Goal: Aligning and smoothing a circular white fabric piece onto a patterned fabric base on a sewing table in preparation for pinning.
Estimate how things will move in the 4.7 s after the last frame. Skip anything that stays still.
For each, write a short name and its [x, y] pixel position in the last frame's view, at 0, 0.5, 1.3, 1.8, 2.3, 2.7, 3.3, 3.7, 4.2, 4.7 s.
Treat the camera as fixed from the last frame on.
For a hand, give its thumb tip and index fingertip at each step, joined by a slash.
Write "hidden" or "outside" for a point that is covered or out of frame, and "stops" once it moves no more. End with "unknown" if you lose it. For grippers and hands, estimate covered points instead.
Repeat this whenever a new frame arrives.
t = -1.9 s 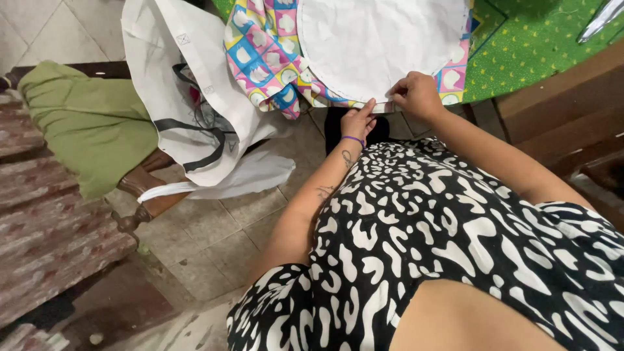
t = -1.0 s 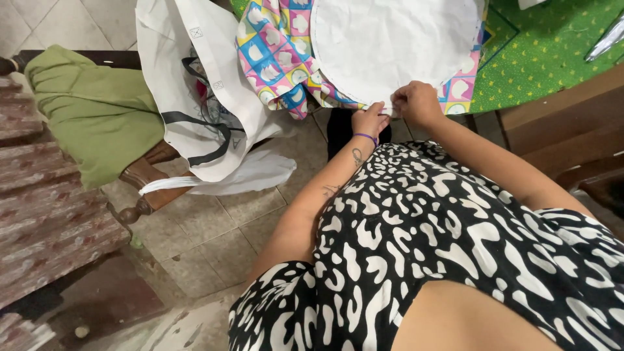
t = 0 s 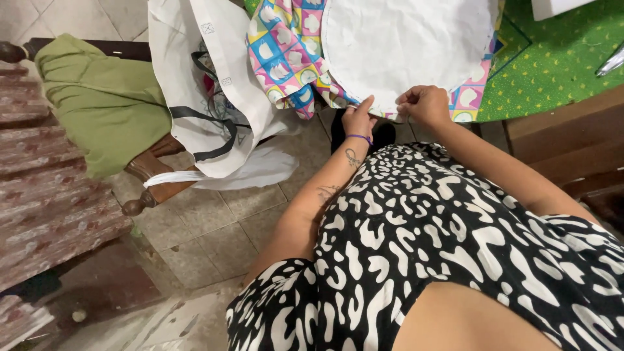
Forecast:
white circular fabric piece: [407, 45] [407, 43] [402, 18] [407, 19] [413, 18] [415, 19] [410, 24] [412, 31] [414, 26] [415, 23]
left hand: [373, 96]/[363, 99] [352, 92]/[336, 98] [355, 93]/[348, 100] [354, 93]/[351, 102] [359, 97]/[353, 102] [359, 97]/[353, 100] [359, 85]/[348, 94] [360, 84]/[348, 91] [351, 75]/[338, 88] [355, 76]/[341, 90]
right hand: [398, 111]/[400, 104] [396, 111]/[398, 104] [334, 4]/outside outside outside outside [371, 80]/[372, 75] [366, 87]/[367, 83] stops

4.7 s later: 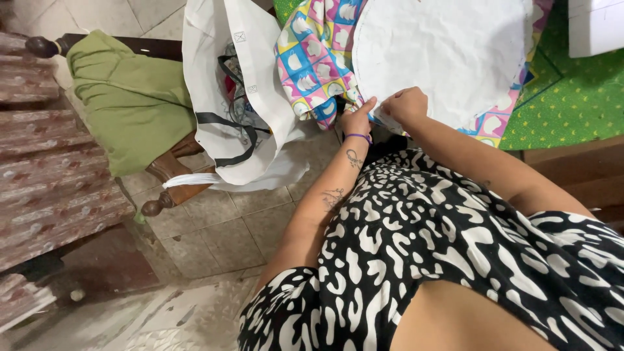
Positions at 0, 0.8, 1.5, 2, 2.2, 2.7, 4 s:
colorful patterned fabric: [316, 60] [316, 57] [316, 60] [313, 58] [311, 59] [315, 52] [314, 47]
left hand: [377, 96]/[360, 106] [372, 93]/[359, 105] [374, 97]/[358, 101] [347, 92]/[331, 95] [335, 100]/[323, 101] [374, 70]/[379, 61] [377, 67]/[383, 24]
right hand: [386, 110]/[385, 106] [385, 108]/[383, 103] [378, 104]/[382, 101] [381, 109]/[383, 100] [387, 100]/[385, 90] [364, 63]/[377, 29] outside

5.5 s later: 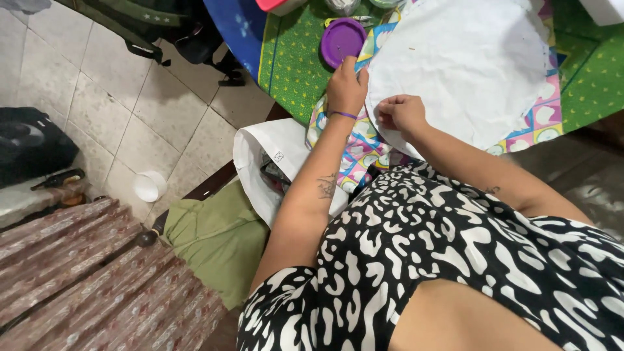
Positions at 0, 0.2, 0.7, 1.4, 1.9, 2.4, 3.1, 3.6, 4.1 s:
left hand: [363, 70]/[356, 67] [363, 66]/[354, 64] [380, 88]/[359, 82] [373, 87]/[363, 82] [370, 84]/[359, 82] [373, 92]/[364, 84] [375, 92]/[363, 91] [373, 92]/[364, 92] [373, 90]/[362, 86]

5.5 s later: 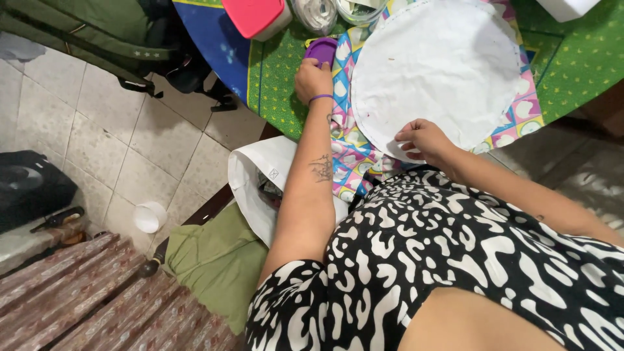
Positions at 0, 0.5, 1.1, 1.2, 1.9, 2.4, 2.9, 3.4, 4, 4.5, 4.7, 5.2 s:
white circular fabric piece: [436, 78] [436, 78] [436, 78] [436, 78] [427, 82] [418, 82] [421, 80] [427, 80] [427, 81] [424, 80] [420, 82] [429, 85]
colorful patterned fabric: [349, 151] [349, 151] [349, 151] [349, 151] [349, 135] [342, 113] [347, 105] [355, 101] [358, 103] [358, 103] [355, 105] [355, 150]
left hand: [325, 63]/[319, 62] [315, 54]/[319, 58] [464, 117]/[465, 109] [482, 115]/[484, 110] [490, 53]/[502, 49] [475, 71]/[503, 51] [508, 48]/[500, 54] [510, 40]/[509, 52] [496, 48]/[495, 49] [489, 36]/[490, 48] [488, 24]/[491, 39] [435, 53]/[446, 44]
right hand: [397, 137]/[405, 134] [415, 134]/[420, 133] [473, 112]/[473, 107] [491, 118]/[490, 113] [517, 101]/[528, 103] [513, 71]/[506, 71] [515, 74]/[515, 74] [510, 72]/[509, 70] [512, 70]/[509, 67] [501, 65]/[502, 63] [499, 65]/[505, 64] [499, 69]/[505, 68]

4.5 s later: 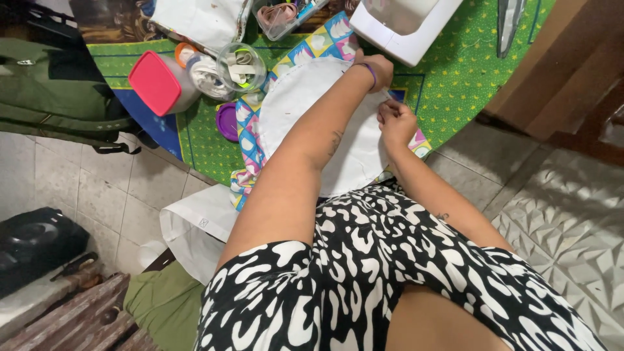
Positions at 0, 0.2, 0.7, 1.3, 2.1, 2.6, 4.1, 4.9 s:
colorful patterned fabric: [250, 160] [247, 162] [245, 203] [245, 203] [245, 203] [245, 203] hidden [260, 202]
left hand: [367, 82]/[375, 90] [366, 71]/[372, 83] [309, 109]/[312, 102] [241, 130]/[239, 131] [238, 134]/[235, 135] [239, 131]/[240, 130] [320, 113]/[324, 120] [359, 187]/[367, 193]
right hand: [383, 105]/[384, 103] [382, 104]/[387, 103] [385, 107]/[390, 106] [382, 102]/[393, 104] [368, 126]/[375, 127] [367, 135]/[372, 135] [318, 126]/[325, 113] [380, 145]/[380, 143]

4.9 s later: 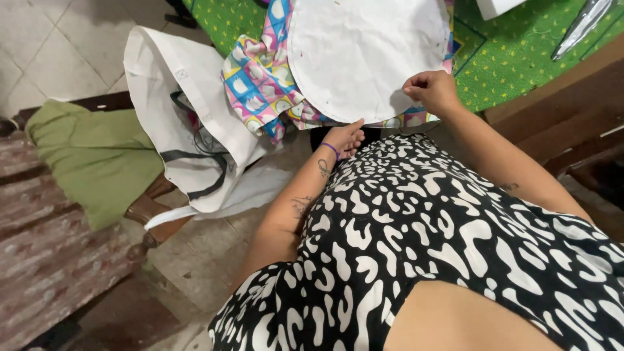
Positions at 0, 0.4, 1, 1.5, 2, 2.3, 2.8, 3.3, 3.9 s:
white circular fabric piece: [368, 51] [372, 55] [375, 53] [374, 49] [375, 45] [374, 45] [374, 45] [376, 36] [376, 36]
colorful patterned fabric: [259, 86] [262, 87] [266, 86] [265, 84] [265, 84] [265, 84] [264, 84] [271, 74] [271, 74]
left hand: [364, 121]/[363, 134] [383, 117]/[377, 128] [400, 104]/[390, 109] [398, 107]/[385, 110] [391, 104]/[382, 107] [390, 103]/[383, 103] [392, 104]/[385, 99] [367, 129]/[366, 127] outside
right hand: [404, 90]/[405, 87] [401, 95]/[401, 89] [412, 95]/[410, 91] [408, 95]/[405, 94] [404, 95]/[402, 91] [404, 95]/[402, 91] [402, 97]/[398, 86] [403, 103]/[402, 90] [334, 47]/[336, 43]

